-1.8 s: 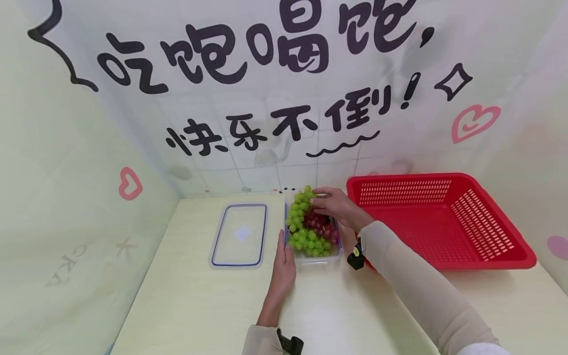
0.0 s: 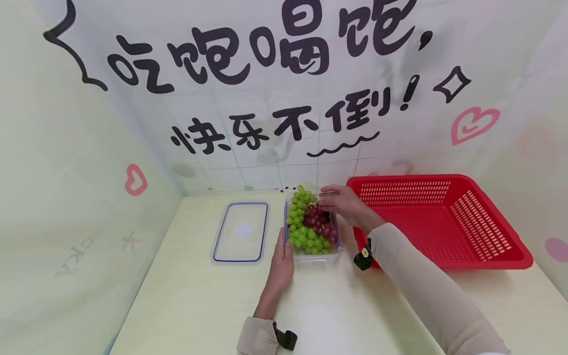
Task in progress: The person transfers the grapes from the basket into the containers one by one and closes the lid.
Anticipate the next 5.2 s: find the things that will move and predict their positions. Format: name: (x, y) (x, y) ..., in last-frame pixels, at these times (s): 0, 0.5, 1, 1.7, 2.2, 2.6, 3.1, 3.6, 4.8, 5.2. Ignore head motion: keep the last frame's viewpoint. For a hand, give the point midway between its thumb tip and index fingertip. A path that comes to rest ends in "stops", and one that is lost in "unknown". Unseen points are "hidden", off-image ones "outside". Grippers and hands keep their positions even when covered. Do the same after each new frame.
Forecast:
left hand: (276, 234) (276, 234) (246, 229) (213, 227) (209, 227) (212, 227) (211, 238) (208, 235) (213, 231) (219, 223)
right hand: (312, 195) (310, 195) (287, 202) (250, 218) (252, 227) (252, 228) (254, 231) (252, 233) (260, 226) (264, 223)

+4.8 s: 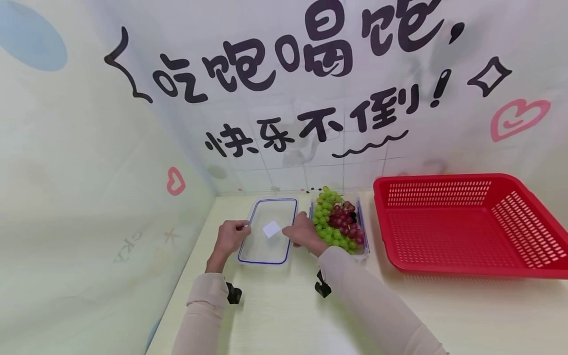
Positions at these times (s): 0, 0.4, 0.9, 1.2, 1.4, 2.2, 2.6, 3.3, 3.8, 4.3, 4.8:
clear plastic lid with blue rim: (269, 231) (275, 225) (283, 213) (291, 208) (297, 206) (318, 200) (325, 200) (330, 199) (332, 197) (331, 186) (329, 176)
left hand: (242, 229) (247, 221) (253, 210) (260, 206) (265, 204) (284, 198) (289, 198) (294, 197) (295, 195) (294, 187) (292, 182)
right hand: (286, 226) (289, 222) (299, 211) (307, 206) (313, 203) (334, 195) (340, 197) (345, 195) (348, 195) (351, 185) (351, 180)

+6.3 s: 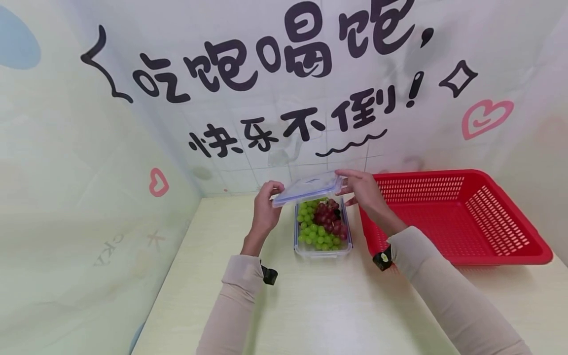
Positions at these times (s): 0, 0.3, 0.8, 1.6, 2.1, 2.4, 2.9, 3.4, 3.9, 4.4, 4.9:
clear plastic lid with blue rim: (308, 188) (311, 197) (313, 206) (317, 212) (319, 213) (319, 214) (321, 217) stops
left hand: (276, 194) (280, 204) (286, 214) (288, 199) (289, 200) (290, 201) (291, 203) (291, 205) (286, 211) (287, 212) (292, 214)
right hand: (332, 173) (326, 179) (321, 190) (322, 198) (327, 195) (328, 194) (330, 199) (331, 202) (335, 204) stops

